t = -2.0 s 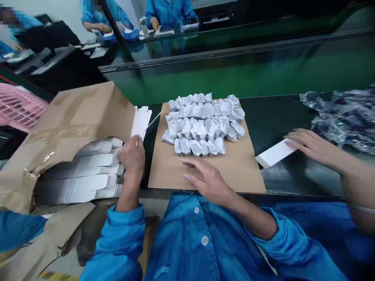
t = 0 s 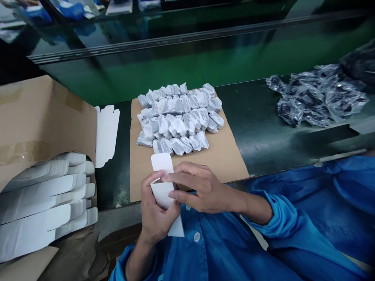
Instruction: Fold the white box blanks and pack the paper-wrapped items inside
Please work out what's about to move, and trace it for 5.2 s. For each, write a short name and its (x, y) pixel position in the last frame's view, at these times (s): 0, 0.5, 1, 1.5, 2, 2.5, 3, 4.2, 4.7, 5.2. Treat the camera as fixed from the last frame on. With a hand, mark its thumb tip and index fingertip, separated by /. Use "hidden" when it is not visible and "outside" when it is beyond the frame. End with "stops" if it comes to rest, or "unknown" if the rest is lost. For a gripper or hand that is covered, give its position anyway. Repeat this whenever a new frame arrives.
white box blank: (166, 194) (168, 197) (166, 194) (168, 195) (168, 172) (164, 177) (164, 178) (222, 153) (255, 138) (255, 138)
white box blank: (107, 135) (107, 135) (107, 135) (107, 135) (107, 135) (107, 135) (107, 135) (107, 135) (110, 128) (176, 184)
paper-wrapped item: (203, 140) (203, 140) (203, 140) (203, 140) (203, 140) (212, 150) (218, 150) hidden hidden hidden
left hand: (174, 191)/(160, 173) (175, 192)/(168, 178) (179, 193)/(147, 166) (178, 194)/(164, 169) (173, 186)/(169, 165) (187, 183)/(194, 168) (179, 181)/(197, 180) (149, 160)/(141, 141) (104, 152)/(101, 146) (145, 192)/(150, 176)
right hand: (174, 196)/(163, 181) (171, 179)/(169, 173) (170, 182)/(166, 178) (170, 192)/(159, 186) (190, 162)/(184, 152) (213, 152)/(213, 148) (220, 161)/(221, 147) (239, 138)/(243, 122) (201, 161)/(195, 147) (189, 181)/(186, 181)

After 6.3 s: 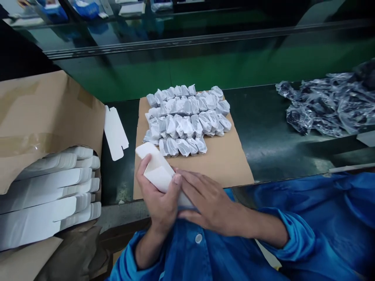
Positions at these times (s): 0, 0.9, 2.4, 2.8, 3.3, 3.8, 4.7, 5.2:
white box blank: (164, 176) (182, 189) (156, 174) (155, 176) (157, 179) (153, 182) (157, 179) (157, 182)
paper-wrapped item: (201, 145) (201, 145) (218, 151) (224, 152) (224, 166) (188, 175) hidden hidden
right hand: (180, 198)/(178, 170) (184, 177)/(182, 173) (226, 153)/(224, 144) (219, 158)/(215, 143) (226, 173)/(221, 160) (192, 178)/(185, 162) (207, 163)/(206, 153) (171, 206)/(163, 192)

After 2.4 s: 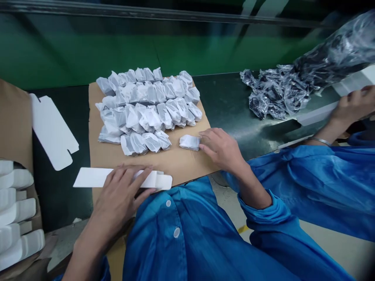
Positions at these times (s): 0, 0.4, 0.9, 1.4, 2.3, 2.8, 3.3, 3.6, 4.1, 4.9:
white box blank: (120, 178) (119, 180) (122, 183) (117, 188) (119, 185) (117, 190) (238, 126) (237, 132) (237, 132) hidden
paper-wrapped item: (190, 142) (194, 143) (197, 156) (157, 173) hidden hidden hidden hidden hidden hidden
thin clear plastic band: hidden hidden hidden hidden hidden hidden (177, 166) (178, 169) (176, 177) (179, 175)
left hand: (154, 187)/(153, 165) (151, 184)/(166, 172) (146, 183)/(158, 184) (150, 184)/(159, 182) (146, 182)/(142, 179) (142, 190)/(139, 197) (82, 150)/(62, 141) (74, 156)/(60, 144) (179, 184)/(177, 178) (175, 187)/(178, 181)
right hand: (198, 143)/(196, 134) (191, 149)/(185, 134) (199, 163)/(193, 151) (164, 175)/(154, 159) (178, 157)/(176, 146) (137, 214)/(127, 200) (256, 104)/(261, 106) (178, 177)/(175, 166) (177, 172)/(177, 174) (182, 182)/(177, 169)

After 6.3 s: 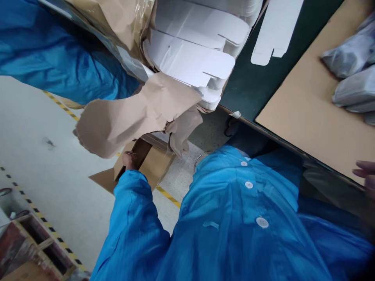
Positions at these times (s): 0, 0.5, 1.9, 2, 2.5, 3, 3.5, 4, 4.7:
white box blank: (278, 25) (278, 25) (285, 148) (284, 151) (298, 162) (349, 125) (263, 132) (260, 146) (256, 154)

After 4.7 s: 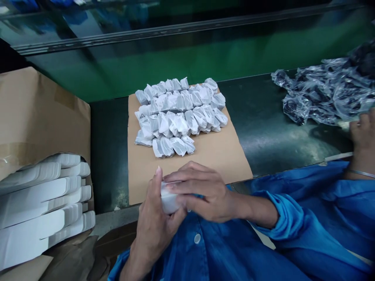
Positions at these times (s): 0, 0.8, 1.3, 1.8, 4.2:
white box blank: (169, 199) (154, 184) (151, 179) (149, 180) hidden
paper-wrapped item: (189, 144) (199, 141) (207, 149) (213, 153) hidden
left hand: (183, 196)/(156, 166) (149, 176)/(140, 159) (164, 185)/(162, 166) (168, 183)/(188, 178) (58, 262)/(27, 260)
right hand: (173, 201)/(165, 191) (206, 149)/(201, 140) (205, 159)/(207, 140) (210, 157)/(203, 148) (107, 269)/(95, 242)

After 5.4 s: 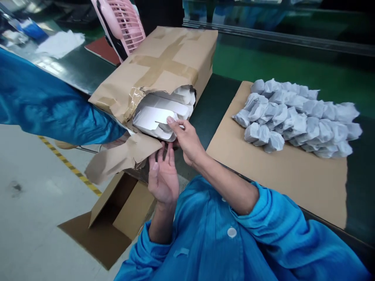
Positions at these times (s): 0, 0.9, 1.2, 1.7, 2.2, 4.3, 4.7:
bundle of white box blanks: (154, 121) (158, 121) (176, 138) (199, 145) (236, 131) (234, 183) (236, 197)
left hand: (157, 161)/(158, 140) (160, 158)/(167, 146) (170, 157)/(179, 148) (220, 184)/(204, 158) (261, 161)/(257, 153) (135, 182)/(134, 181) (220, 166)/(215, 142)
right hand: (167, 114)/(170, 121) (170, 130)/(175, 129) (200, 156)/(204, 151) (253, 191)/(224, 143) (269, 165)/(276, 134) (252, 201)/(235, 181) (277, 226)/(247, 191)

